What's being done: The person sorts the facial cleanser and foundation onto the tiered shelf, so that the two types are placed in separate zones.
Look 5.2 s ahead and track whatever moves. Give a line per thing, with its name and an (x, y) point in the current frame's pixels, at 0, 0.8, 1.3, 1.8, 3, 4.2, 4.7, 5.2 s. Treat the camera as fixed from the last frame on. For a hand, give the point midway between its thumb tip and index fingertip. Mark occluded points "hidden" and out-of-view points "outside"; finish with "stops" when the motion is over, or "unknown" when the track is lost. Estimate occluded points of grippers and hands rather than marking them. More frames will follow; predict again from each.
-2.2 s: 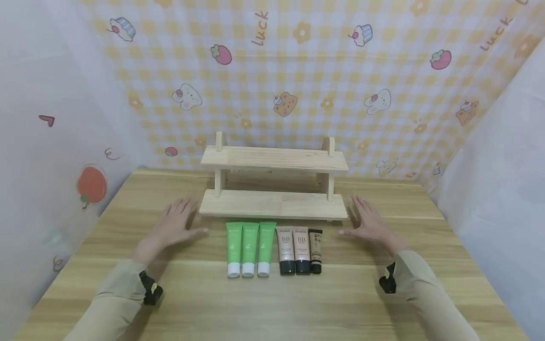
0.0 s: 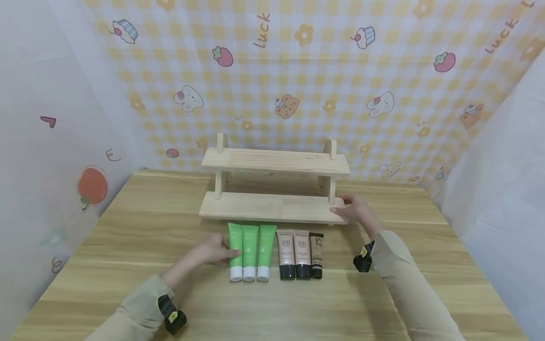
green cleanser tube with white cap: (236, 251) (230, 252) (233, 252) (254, 232) (287, 190) (297, 163) (301, 148) (310, 136)
left hand: (233, 257) (226, 258) (227, 258) (249, 235) (282, 195) (293, 167) (298, 152) (308, 140)

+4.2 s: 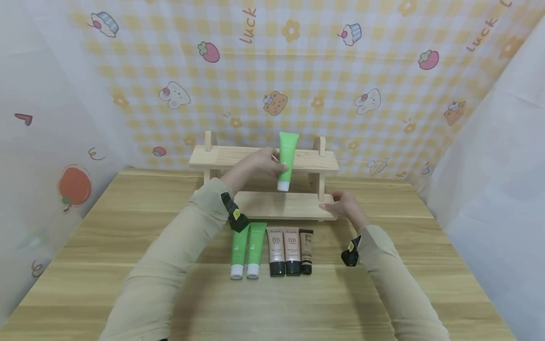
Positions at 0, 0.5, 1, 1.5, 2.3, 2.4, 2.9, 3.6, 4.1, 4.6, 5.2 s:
green cleanser tube with white cap: (286, 160) (290, 145) (299, 134) (307, 138) stops
left hand: (282, 165) (287, 150) (297, 137) (303, 139) (291, 148) (287, 151) (270, 168) (241, 213) (231, 246) (239, 252) (239, 257)

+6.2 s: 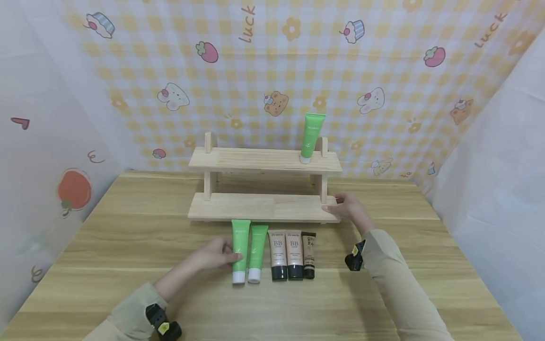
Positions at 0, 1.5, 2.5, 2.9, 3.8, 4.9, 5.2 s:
green cleanser tube with white cap: (240, 250) (245, 191) (257, 148) (262, 137) (268, 137) stops
left hand: (236, 258) (239, 195) (253, 151) (258, 139) (261, 145) (249, 187) (248, 210)

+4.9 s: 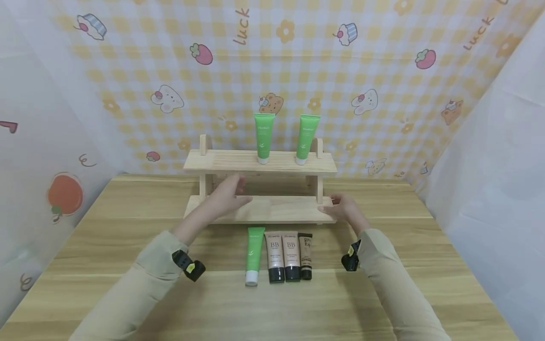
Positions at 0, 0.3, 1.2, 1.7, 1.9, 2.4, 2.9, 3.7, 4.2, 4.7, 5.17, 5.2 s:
green cleanser tube with white cap: (254, 255) (254, 255) (256, 255) (257, 254) (257, 255) (256, 255) (255, 254) (255, 252) (251, 244) (245, 232) (241, 213) (240, 212)
left hand: (245, 189) (244, 212) (249, 250) (255, 259) (256, 262) (252, 261) (250, 260) (250, 259) (246, 249) (239, 235) (234, 217) (233, 215)

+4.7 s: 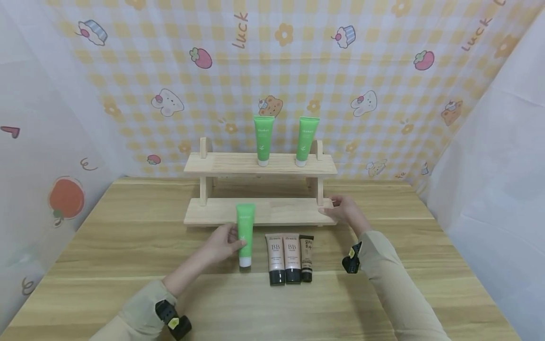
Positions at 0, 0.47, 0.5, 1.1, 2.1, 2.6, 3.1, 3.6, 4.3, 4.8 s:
green cleanser tube with white cap: (245, 234) (241, 216) (240, 215) (229, 191) (215, 148) (216, 141) stops
left hand: (239, 238) (234, 219) (233, 218) (222, 194) (210, 150) (210, 143) (209, 142) (203, 151) (225, 192) (238, 208)

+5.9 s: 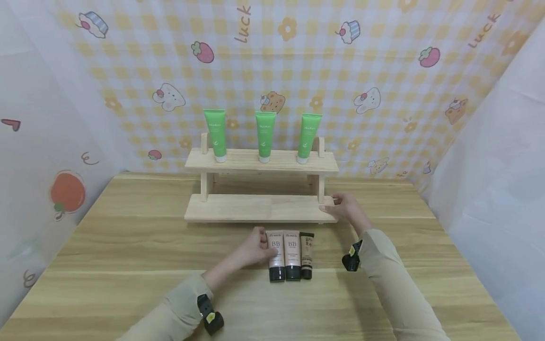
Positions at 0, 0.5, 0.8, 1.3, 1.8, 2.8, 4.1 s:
pink BB cream tube with black cap: (276, 256) (277, 255) (277, 255) (277, 256) (281, 253) (292, 223) (305, 194)
left hand: (267, 242) (277, 255) (279, 258) (274, 258) (278, 254) (289, 223) (303, 194)

